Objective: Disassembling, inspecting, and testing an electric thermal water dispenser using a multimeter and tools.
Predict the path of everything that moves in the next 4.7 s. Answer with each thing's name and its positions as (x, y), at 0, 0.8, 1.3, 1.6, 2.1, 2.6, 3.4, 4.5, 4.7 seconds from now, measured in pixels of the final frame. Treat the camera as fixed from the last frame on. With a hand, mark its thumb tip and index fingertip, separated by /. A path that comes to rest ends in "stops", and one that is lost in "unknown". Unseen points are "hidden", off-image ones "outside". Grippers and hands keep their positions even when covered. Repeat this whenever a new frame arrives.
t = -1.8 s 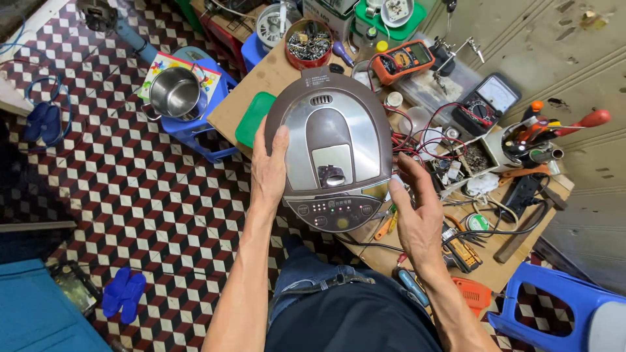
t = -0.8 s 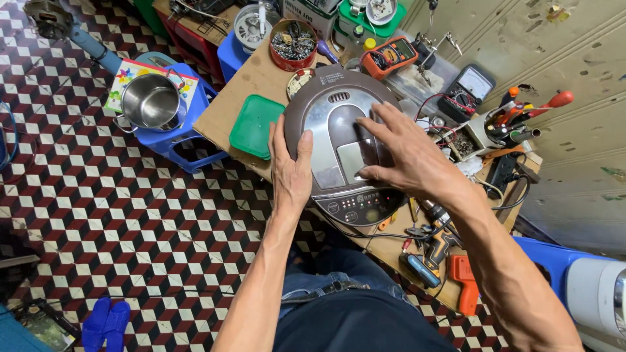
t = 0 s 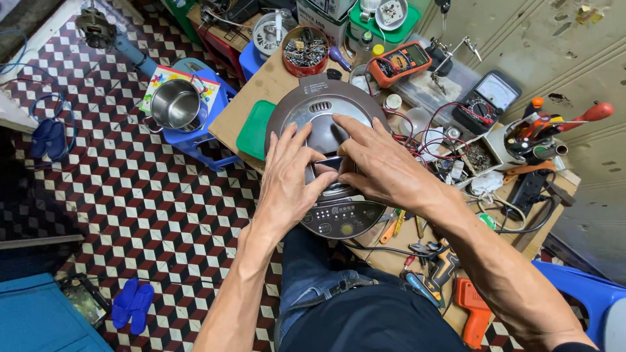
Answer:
brown and silver electric water dispenser: (330, 158) (324, 173) (334, 167) (334, 167) (339, 156) (340, 145) (340, 145) (308, 150) (315, 158)
left hand: (333, 178)/(321, 156) outside (268, 129)/(272, 118) (326, 190)/(335, 177) (326, 182)/(334, 166) (323, 189)/(334, 167) (342, 161)/(343, 144) (223, 129)/(221, 99) (256, 132)/(234, 102)
right hand: (345, 182)/(348, 154) outside/(365, 8) (428, 31)/(411, 21) (424, 129)/(414, 122) (406, 148)/(406, 138) (413, 152)/(410, 143) (414, 152)/(409, 146) (380, 79)/(347, 73) (401, 105)/(377, 92)

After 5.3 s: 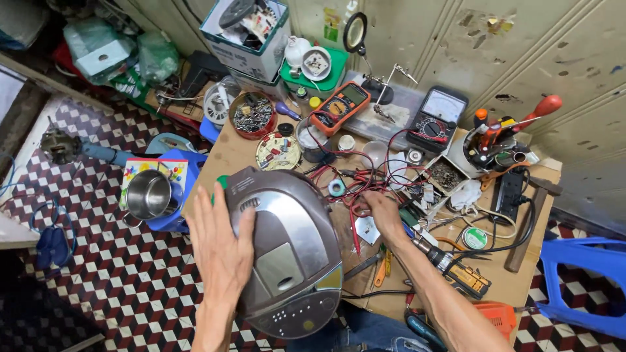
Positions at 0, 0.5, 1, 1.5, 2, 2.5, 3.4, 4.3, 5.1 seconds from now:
brown and silver electric water dispenser: (282, 252) (283, 237) (277, 236) (272, 243) (267, 251) (262, 258) (275, 243) stops
black power cord with plug: hidden (294, 169) (294, 169) (294, 169) (294, 169) (294, 169) (294, 183) (303, 179) (303, 197)
left hand: (248, 211)/(211, 185) (210, 210)/(195, 202) (204, 215)/(196, 208) (195, 225)/(188, 218) unknown
right hand: (369, 192)/(361, 194) (339, 181)/(335, 189) (320, 197)/(313, 195) (337, 196)/(332, 186) (329, 206)/(326, 195) (344, 199)/(339, 194) (333, 183)/(331, 176) (320, 193)/(321, 199) (335, 207)/(333, 206)

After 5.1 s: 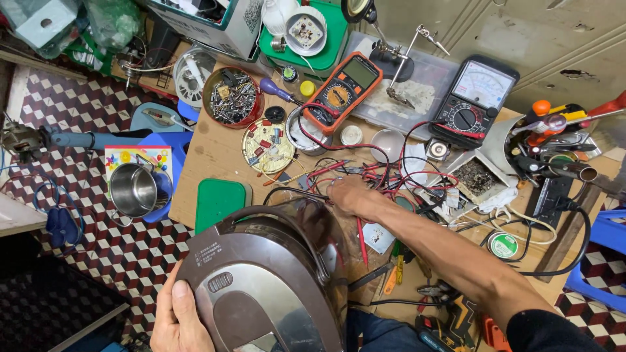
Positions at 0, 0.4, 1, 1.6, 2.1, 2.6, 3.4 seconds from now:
black power cord with plug: (301, 193) (294, 176) (298, 174) stops
left hand: (177, 283)/(182, 264) (177, 281)/(183, 263) (176, 287)/(183, 268) (170, 289)/(179, 269) (164, 294)/(173, 274) (169, 295)/(173, 276) (169, 293)/(175, 277)
right hand: (339, 199)/(337, 197) (311, 180)/(312, 172) (315, 180)/(313, 179) stops

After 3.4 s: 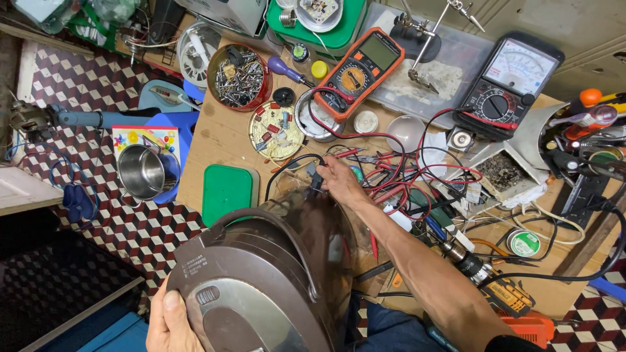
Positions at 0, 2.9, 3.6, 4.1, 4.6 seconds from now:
brown and silver electric water dispenser: (262, 284) (258, 294) (260, 302) (262, 300) (265, 304)
black power cord with plug: (304, 156) (298, 168) (299, 175) stops
left hand: (169, 291)/(176, 272) (146, 344)/(157, 316) (176, 321)/(184, 300) (182, 302)/(189, 284) (186, 300)/(190, 283)
right hand: (319, 167)/(316, 164) (315, 184)/(316, 181) (322, 195)/(321, 192) (322, 194)/(331, 200) (322, 195)/(332, 204)

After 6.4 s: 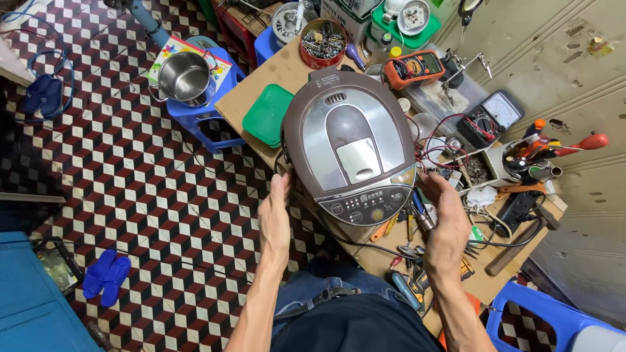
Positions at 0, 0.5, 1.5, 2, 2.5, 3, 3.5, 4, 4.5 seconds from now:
brown and silver electric water dispenser: (350, 149) (350, 149) (362, 141) (364, 143) (363, 142) (361, 142) stops
left hand: (274, 179)/(283, 171) (335, 124)/(290, 98) (320, 124)/(286, 102) (318, 125)/(285, 102) (316, 125)/(283, 104) (314, 126)/(283, 105) stops
right hand: (448, 193)/(425, 176) (327, 264)/(336, 234) (338, 262)/(341, 231) (336, 254)/(338, 224) (332, 254)/(339, 232) (330, 255)/(343, 245) (328, 253)/(343, 248) (331, 249)/(349, 248) (331, 248)/(349, 248)

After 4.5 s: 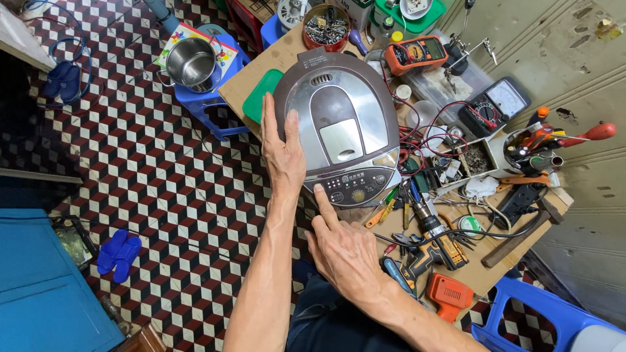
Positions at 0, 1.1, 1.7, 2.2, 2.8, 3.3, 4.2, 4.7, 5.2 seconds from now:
right hand: (309, 235)/(327, 236) (308, 234)/(326, 237) (309, 234)/(327, 235) (314, 234)/(330, 234) (367, 227)/(382, 220) (369, 227)/(388, 226) (365, 228)/(382, 221) (365, 228)/(384, 225) (364, 227)/(382, 227)

